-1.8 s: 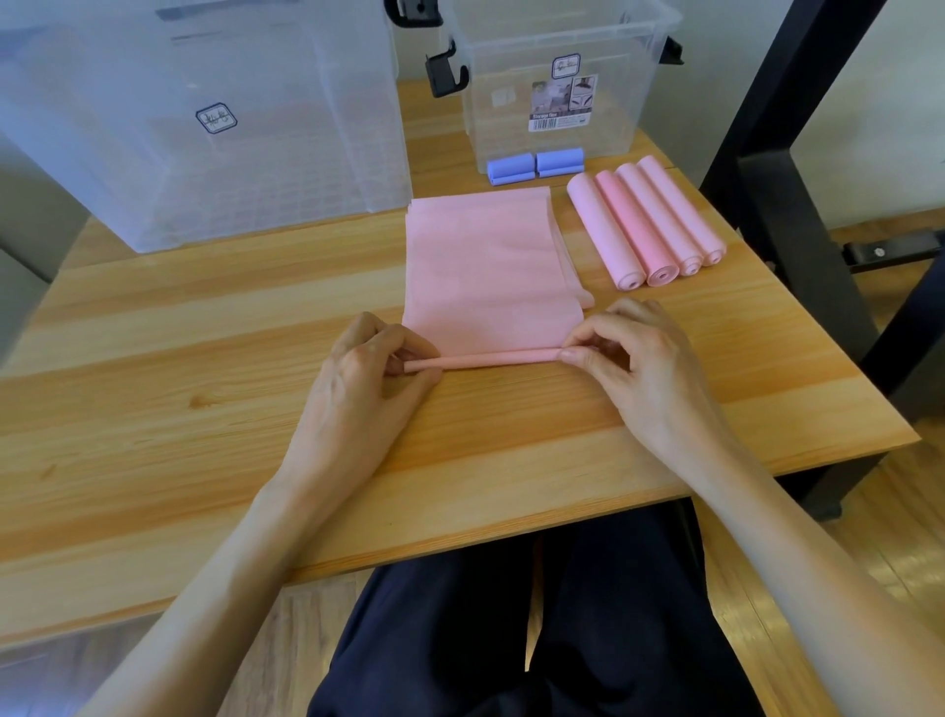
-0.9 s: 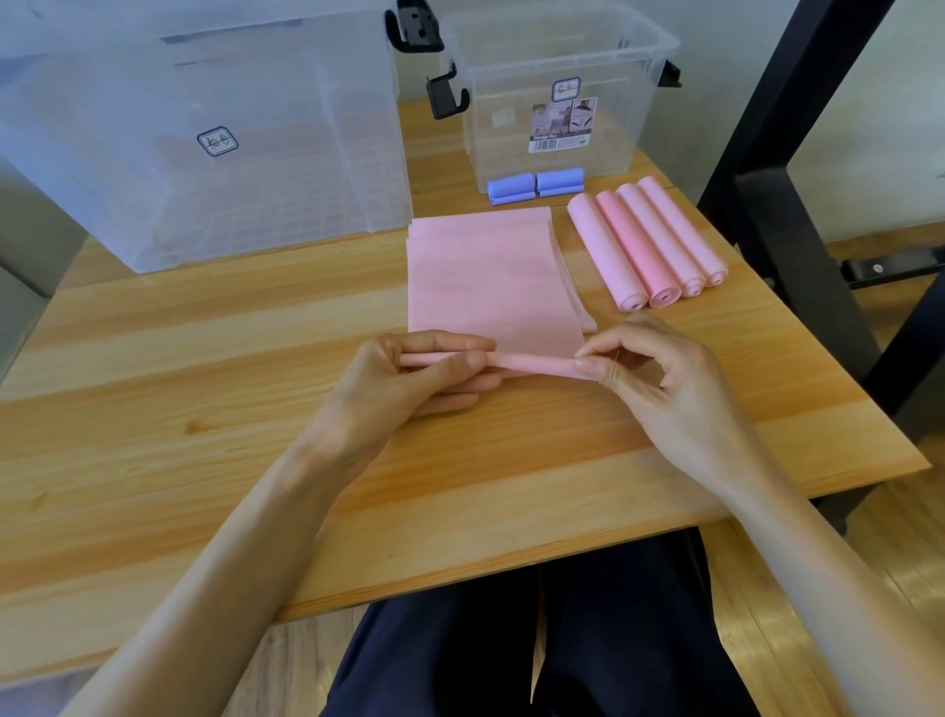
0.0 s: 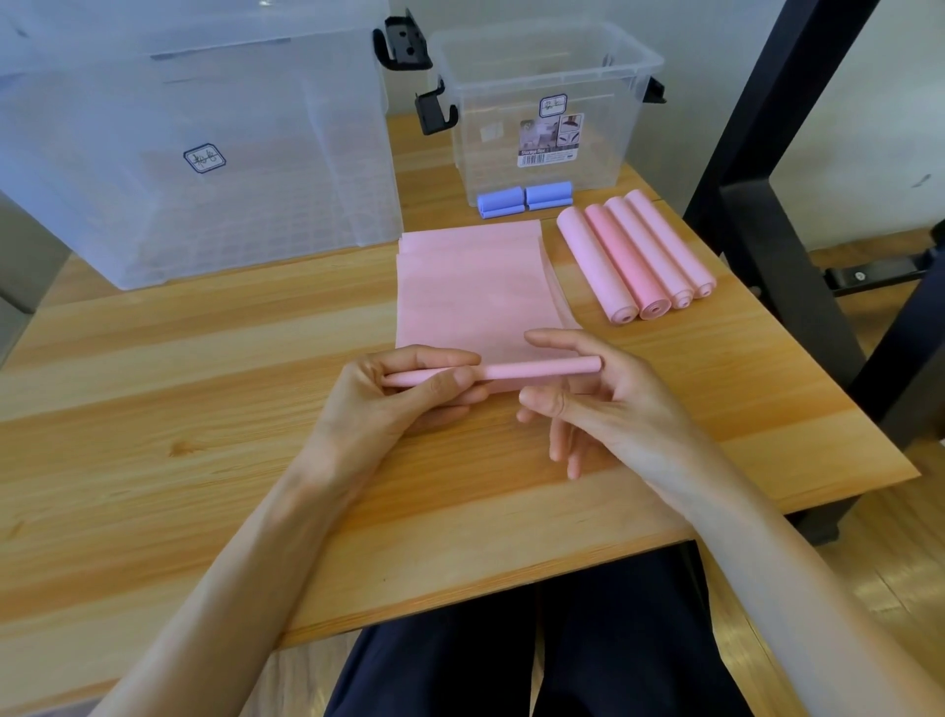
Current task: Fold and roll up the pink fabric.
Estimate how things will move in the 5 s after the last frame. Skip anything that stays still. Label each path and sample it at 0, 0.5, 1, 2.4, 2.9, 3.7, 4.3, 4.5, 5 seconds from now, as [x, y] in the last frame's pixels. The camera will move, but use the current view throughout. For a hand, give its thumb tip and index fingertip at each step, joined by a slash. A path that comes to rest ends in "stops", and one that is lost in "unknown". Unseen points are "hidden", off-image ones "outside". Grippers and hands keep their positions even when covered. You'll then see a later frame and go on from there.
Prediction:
left hand: [468, 378]/[482, 364] [476, 375]/[489, 366] [481, 381]/[491, 368] [478, 377]/[489, 375] [479, 375]/[490, 374] [480, 377]/[491, 372] [487, 385]/[494, 371] stops
right hand: [522, 397]/[522, 335] [527, 377]/[518, 376] [531, 365]/[520, 371] [529, 372]/[520, 374] [526, 382]/[519, 371] [527, 379]/[520, 372] [524, 380]/[516, 379] [524, 382]/[518, 371] [535, 368]/[521, 376]

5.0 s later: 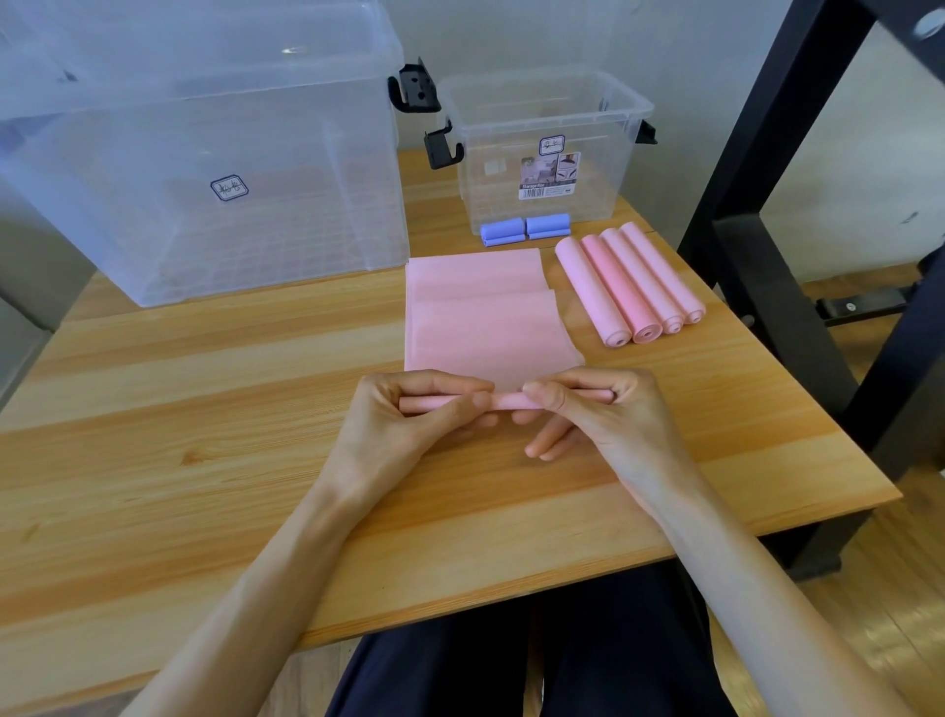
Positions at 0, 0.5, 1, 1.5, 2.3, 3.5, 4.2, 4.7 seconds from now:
right hand: [532, 385]/[518, 393] [526, 391]/[518, 390] [523, 396]/[516, 398] [527, 391]/[520, 397] [525, 390]/[518, 398] [519, 407]/[517, 383] [522, 402]/[529, 383] [526, 393]/[529, 404]

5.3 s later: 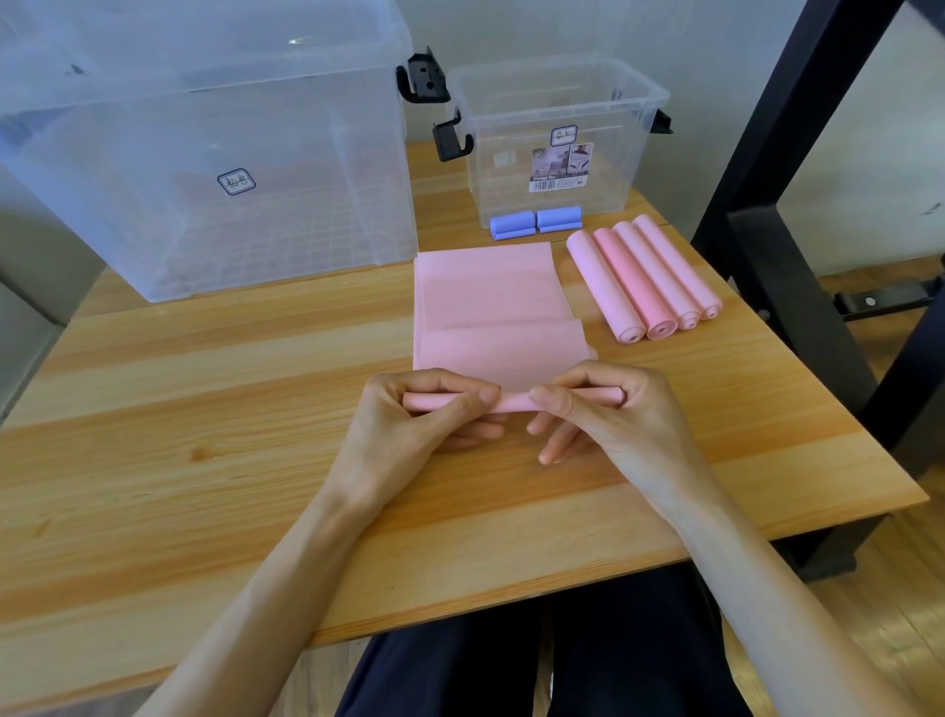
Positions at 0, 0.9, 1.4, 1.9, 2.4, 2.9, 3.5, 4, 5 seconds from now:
pink fabric strip: [514, 399] [514, 395] [513, 398] [513, 398] [518, 386] [506, 335] [499, 297] stops
left hand: [491, 393]/[498, 394] [491, 389]/[495, 388] [482, 378]/[497, 391] [492, 394]/[496, 391] [495, 383]/[499, 380] [489, 329]/[491, 329] [476, 280]/[486, 288] [474, 295]/[495, 289] [469, 288]/[482, 288]
right hand: [534, 395]/[534, 398] [537, 397]/[536, 388] [535, 406]/[534, 385] [531, 403]/[529, 377] [537, 373]/[529, 381] [517, 319]/[515, 328] [519, 284]/[513, 283] [525, 283]/[515, 297] [517, 295]/[510, 295]

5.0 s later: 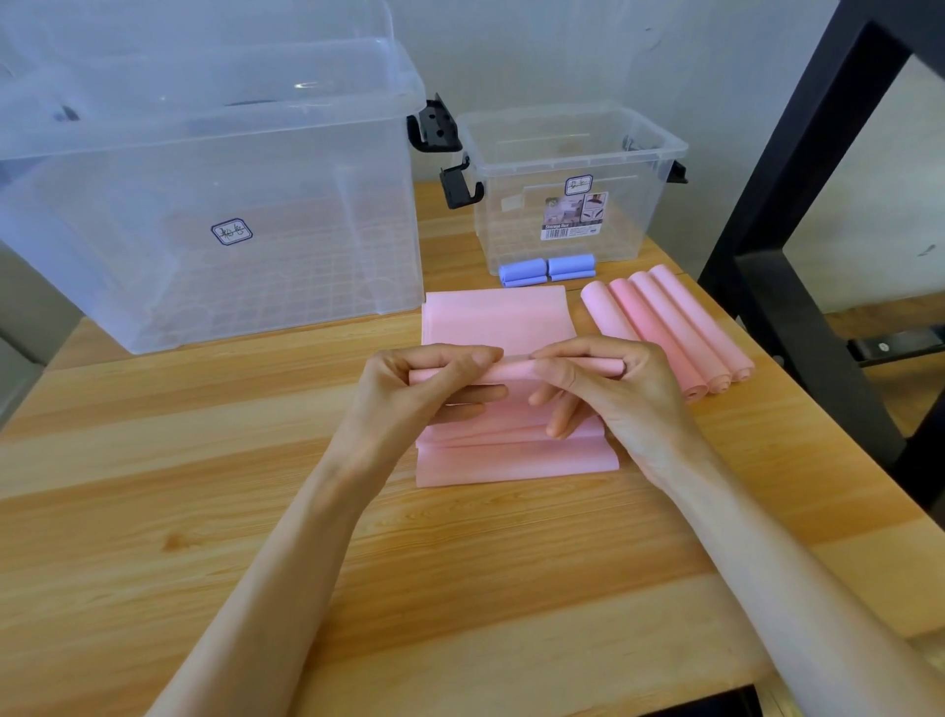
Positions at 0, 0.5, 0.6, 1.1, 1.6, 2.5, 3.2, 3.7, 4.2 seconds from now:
left hand: [488, 356]/[500, 353] [487, 352]/[502, 355] [488, 358]/[503, 355] [478, 342]/[495, 354] [495, 361]/[494, 361] [488, 359]/[503, 356] [504, 374]/[506, 360] [490, 359]/[506, 360] [487, 353]/[503, 356]

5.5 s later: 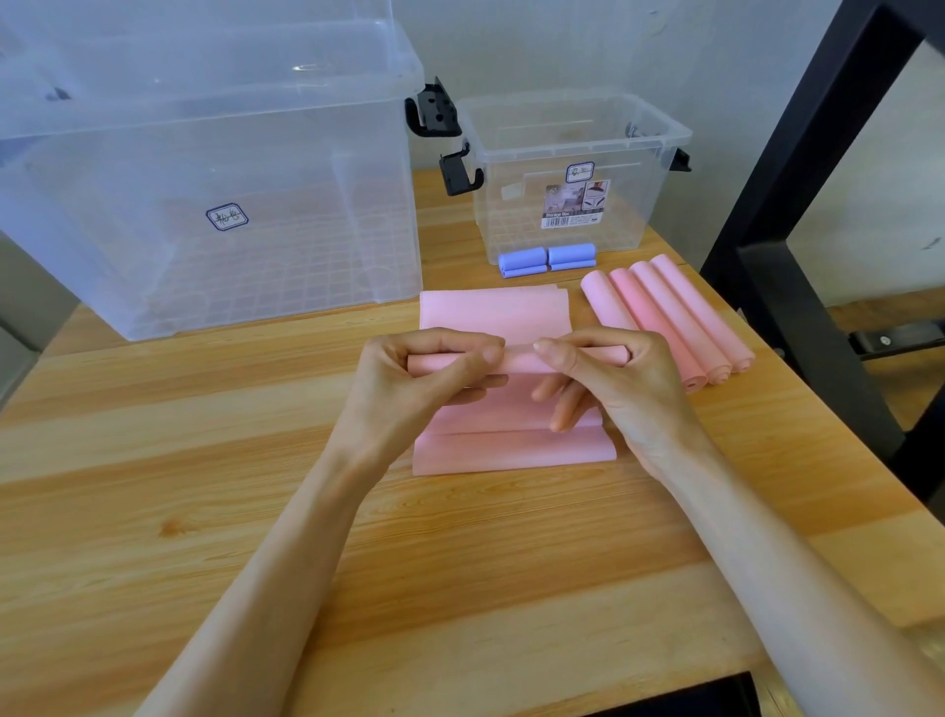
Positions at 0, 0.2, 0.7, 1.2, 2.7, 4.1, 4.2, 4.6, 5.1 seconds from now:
left hand: [496, 351]/[500, 346] [491, 347]/[494, 351] [494, 355]/[496, 349] [489, 349]/[496, 347] [477, 331]/[485, 347] [497, 355]/[498, 349] [496, 361]/[498, 349] [487, 341]/[495, 345] [485, 339]/[494, 353]
right hand: [543, 344]/[532, 355] [541, 343]/[528, 348] [543, 341]/[533, 354] [540, 348]/[532, 356] [528, 367]/[522, 338] [541, 342]/[537, 357] [543, 342]/[536, 359] [534, 353]/[541, 354] [533, 358]/[529, 349]

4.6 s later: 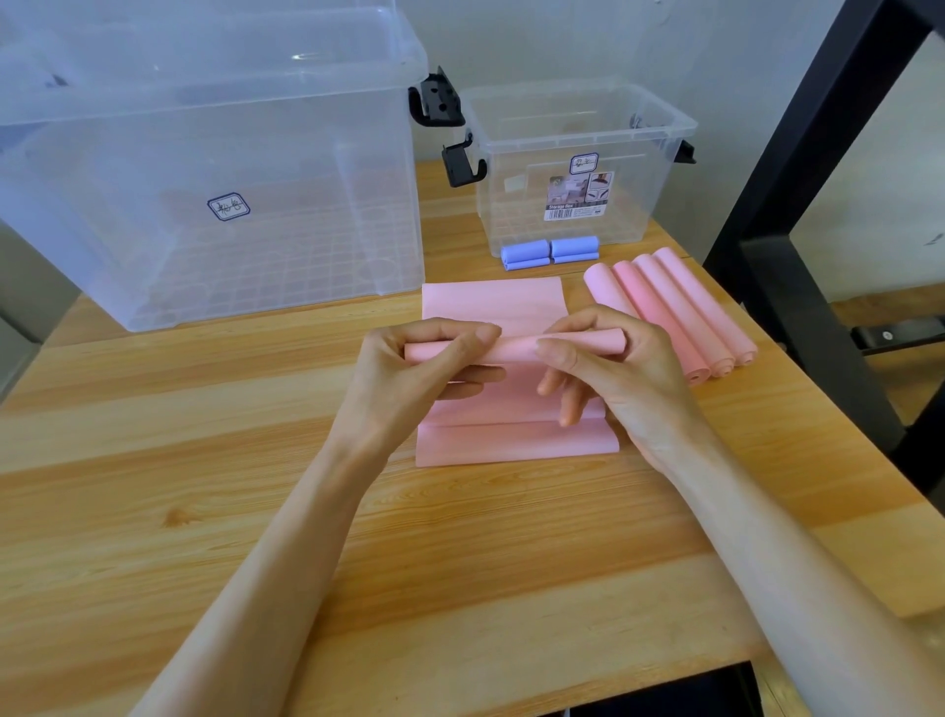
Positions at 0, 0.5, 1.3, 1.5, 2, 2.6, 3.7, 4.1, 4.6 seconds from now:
left hand: [491, 332]/[498, 336] [489, 330]/[497, 344] [497, 351]/[497, 339] [492, 333]/[497, 353] [499, 351]/[502, 347] [502, 355]/[502, 347] [494, 337]/[500, 327] [488, 326]/[496, 339] [480, 323]/[494, 337]
right hand: [537, 344]/[544, 345] [536, 349]/[532, 340] [543, 338]/[541, 352] [542, 339]/[540, 335] [551, 327]/[549, 346] [554, 330]/[554, 351] [545, 336]/[554, 352] [540, 346]/[532, 332] [533, 354]/[532, 331]

